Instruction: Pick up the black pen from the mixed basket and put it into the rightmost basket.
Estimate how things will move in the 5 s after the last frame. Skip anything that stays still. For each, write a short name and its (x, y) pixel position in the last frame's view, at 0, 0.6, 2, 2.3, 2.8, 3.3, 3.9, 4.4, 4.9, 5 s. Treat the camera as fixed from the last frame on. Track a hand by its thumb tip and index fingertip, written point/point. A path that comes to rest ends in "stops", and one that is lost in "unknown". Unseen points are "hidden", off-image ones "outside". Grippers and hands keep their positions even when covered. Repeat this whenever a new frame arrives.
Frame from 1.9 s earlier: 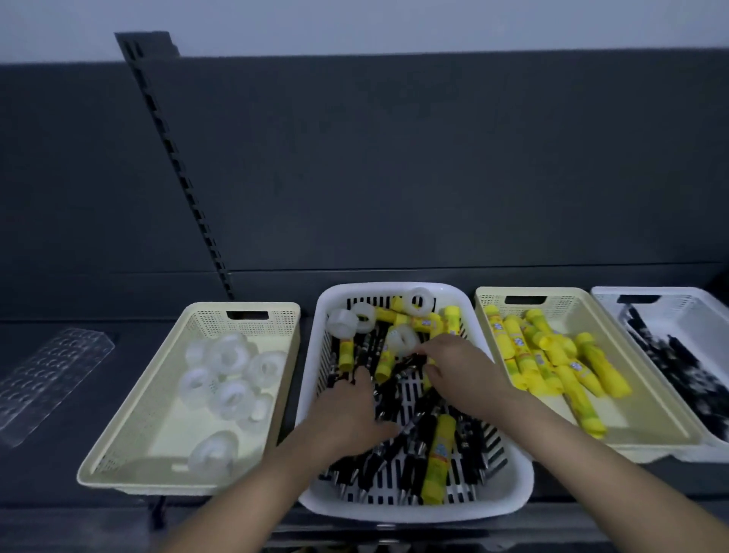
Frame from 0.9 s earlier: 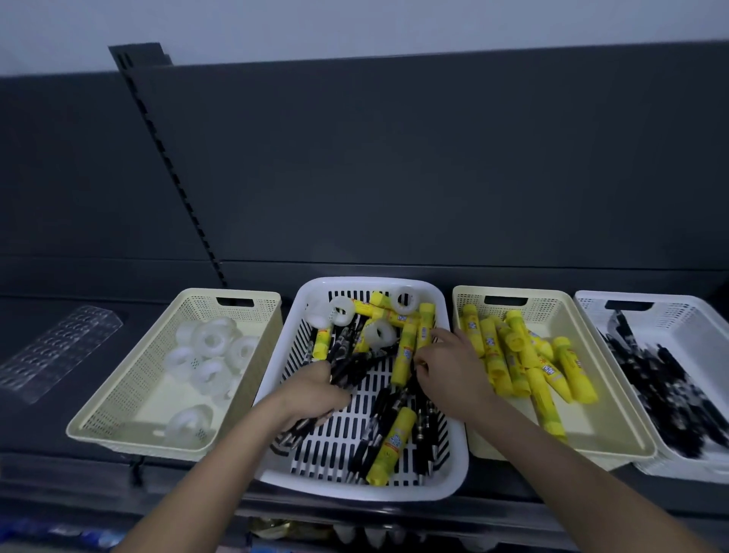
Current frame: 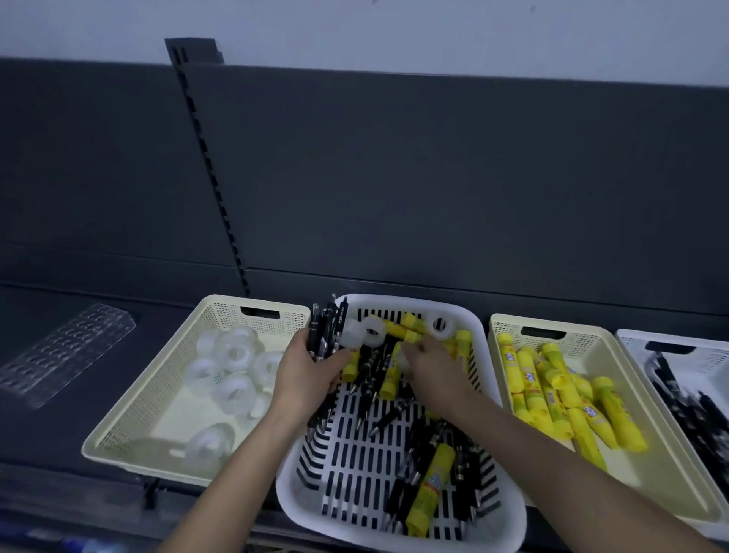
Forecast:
bunch of black pens: (323, 357) (308, 360) (206, 360) (272, 348) (299, 352) (284, 350) (355, 347) (505, 366) (711, 413) (727, 410)
clear tape rolls: (372, 336) (348, 332) (256, 363) hidden hidden hidden hidden hidden hidden hidden
pair of yellow glue sticks: (372, 372) (372, 372) (372, 372) (372, 372) (378, 366) (349, 351) (437, 332) (577, 363) hidden hidden
left hand: (348, 345)/(335, 337) (326, 346)/(321, 356) (231, 343)/(217, 339) (300, 332)/(285, 338) (320, 337)/(316, 338) (305, 329)/(300, 330) (380, 326)/(376, 325) (524, 346)/(517, 348) (714, 408)/(724, 406) outside
right hand: (424, 374)/(406, 349) (351, 344)/(356, 317) (278, 316)/(279, 303) (379, 344)/(388, 344) (383, 375)/(395, 366) (344, 353)/(353, 354) (417, 332)/(414, 330) (589, 365)/(589, 361) outside outside

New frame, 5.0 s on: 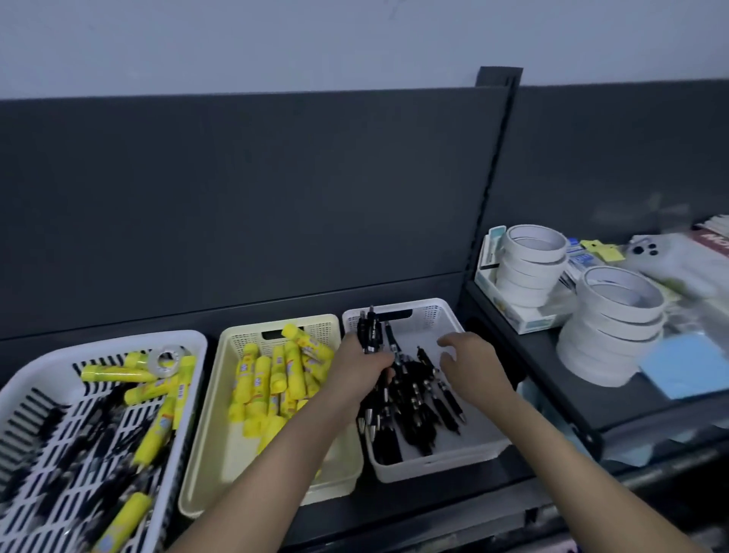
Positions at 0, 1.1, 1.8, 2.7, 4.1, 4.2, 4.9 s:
bunch of black pens: hidden (76, 441) (41, 445) outside outside outside outside
few black pens: hidden hidden (76, 489) (89, 492) (41, 400) (36, 438) (68, 466)
left hand: (387, 359)/(388, 355) (244, 358)/(243, 348) (86, 426)/(63, 420) (55, 446)/(40, 447) outside outside (9, 417)/(18, 415)
right hand: (446, 353)/(441, 338) (408, 346)/(415, 321) (113, 417)/(123, 390) (83, 501)/(128, 486) (50, 385)/(51, 396) (47, 445)/(51, 459) (89, 430)/(71, 440)

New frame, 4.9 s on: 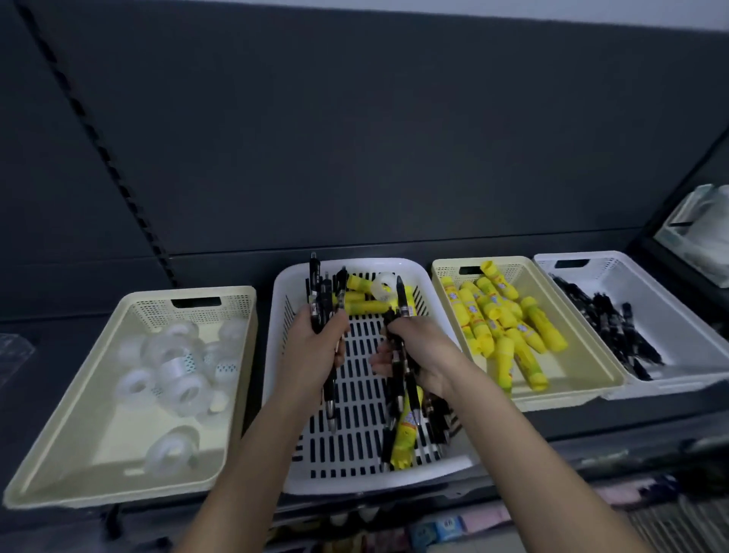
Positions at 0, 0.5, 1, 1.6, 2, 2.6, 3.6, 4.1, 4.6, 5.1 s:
bunch of black pens: (326, 331) (510, 284) (636, 283) hidden hidden hidden hidden hidden hidden hidden
few black pens: (402, 353) (562, 307) (673, 323) hidden hidden hidden hidden hidden hidden hidden
clear tape roll: (385, 286) (385, 286) (385, 286) (385, 286) (385, 286) (387, 282) (231, 303) (194, 323) hidden hidden
bunch of yellow glue sticks: (407, 323) (407, 323) (407, 323) (407, 323) (407, 323) (407, 323) (385, 333) (374, 326) (404, 308) (404, 311)
left hand: (343, 310)/(342, 311) (505, 272)/(500, 271) (624, 286)/(613, 279) (607, 267)/(584, 255) (518, 267)/(505, 255) (380, 308)/(389, 281) (238, 306)/(230, 289) (280, 299)/(275, 275) (339, 315)/(365, 277) (338, 331)/(348, 307)
right hand: (387, 329)/(380, 336) (534, 286)/(535, 285) (651, 301)/(640, 287) (637, 271)/(625, 257) (549, 275)/(540, 277) (443, 312)/(431, 310) (367, 334)/(385, 299) (358, 324)/(371, 303) (393, 306)/(395, 288) (395, 311)/(397, 296)

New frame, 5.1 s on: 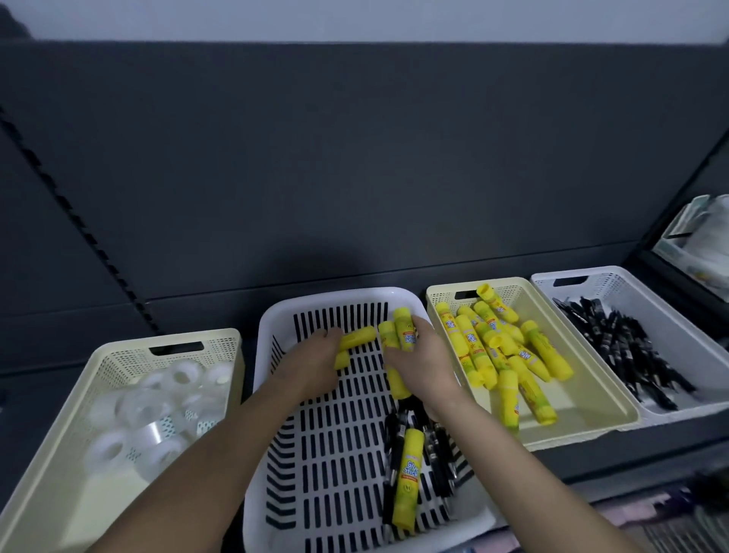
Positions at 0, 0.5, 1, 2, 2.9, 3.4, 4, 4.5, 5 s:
bunch of yellow glue sticks: (398, 348) (461, 331) (549, 332) hidden hidden hidden hidden hidden hidden
bunch of yellow glue sticks: (349, 344) (391, 326) (487, 325) hidden hidden hidden hidden hidden hidden
large yellow glue stick: (408, 478) (408, 478) (408, 478) (405, 476) (334, 438) (310, 438) (322, 426) (469, 384) (545, 347)
black pen: hidden hidden hidden hidden (343, 380) (312, 379) (334, 364) (492, 322) hidden
bunch of black pens: (424, 450) (424, 450) (424, 450) (424, 450) (408, 447) (374, 448) (399, 404) (524, 334) (628, 326)
left hand: (329, 370)/(339, 343) (411, 324)/(401, 303) (513, 326)/(499, 313) (425, 472)/(391, 407) (355, 429)/(348, 396) (327, 414)/(328, 389) (346, 399)/(339, 360) (497, 368)/(497, 313) (546, 341)/(531, 307)
right hand: (388, 349)/(389, 333) (446, 335)/(449, 321) (544, 335)/(536, 318) (440, 375)/(426, 360) (402, 414)/(415, 426) (338, 447)/(372, 401) (365, 390)/(371, 394) (516, 301)/(523, 306) (634, 316)/(630, 313)

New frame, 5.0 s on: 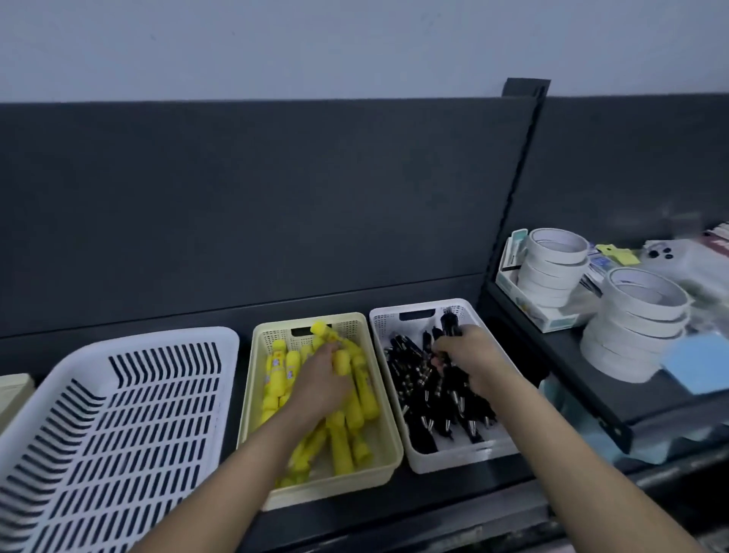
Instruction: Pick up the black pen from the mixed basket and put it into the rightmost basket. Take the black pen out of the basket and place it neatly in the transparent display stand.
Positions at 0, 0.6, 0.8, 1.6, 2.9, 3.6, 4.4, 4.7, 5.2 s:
small white basket: (444, 384) (444, 384) (444, 384) (449, 336) outside outside outside outside outside
left hand: (344, 378)/(343, 343) (355, 372)/(347, 350) (374, 368)/(369, 344) (404, 331)/(397, 317) outside outside outside outside outside
right hand: (439, 349)/(435, 347) (452, 335)/(447, 322) (487, 348)/(484, 336) (499, 321)/(502, 330) (15, 461)/(38, 465) outside outside outside outside

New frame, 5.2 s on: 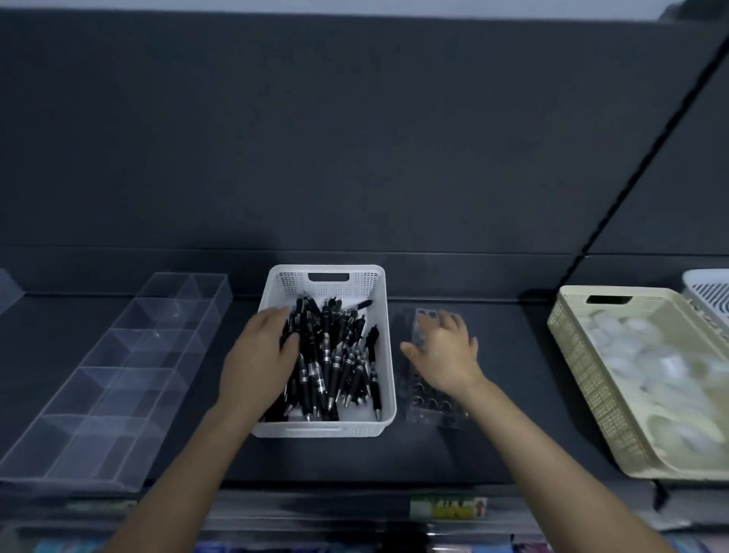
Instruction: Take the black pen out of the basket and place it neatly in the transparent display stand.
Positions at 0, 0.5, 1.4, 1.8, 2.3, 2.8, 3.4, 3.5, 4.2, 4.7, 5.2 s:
bunch of black pens: hidden (310, 346) (292, 323) (373, 307) (364, 340) (362, 343) (369, 336) (379, 332) (380, 331) (384, 330) (415, 320)
black pen: hidden hidden hidden (406, 275) (450, 272) (424, 292) (426, 290) (426, 290) (426, 290) (426, 290) hidden
black pen: hidden hidden hidden hidden hidden hidden hidden hidden (458, 272) (436, 292) hidden
black pen: hidden hidden hidden hidden hidden hidden hidden hidden hidden (399, 295) (450, 280)
left hand: (291, 335)/(288, 307) (344, 359)/(308, 308) (312, 323)/(307, 315) (403, 306)/(397, 288) (374, 308)/(377, 310) (386, 318)/(380, 315) (385, 316)/(384, 306) (399, 313)/(396, 301) (401, 312)/(394, 304) (400, 309)/(395, 304) (443, 299)/(436, 289)
right hand: (403, 340)/(418, 316) (415, 365)/(420, 321) (417, 325)/(407, 314) (396, 271)/(410, 288) (451, 276)/(448, 276) (426, 293)/(429, 299) (441, 279)/(444, 285) (418, 288)/(422, 302) (451, 270)/(464, 282) (434, 296)/(442, 301) (444, 276)/(454, 283)

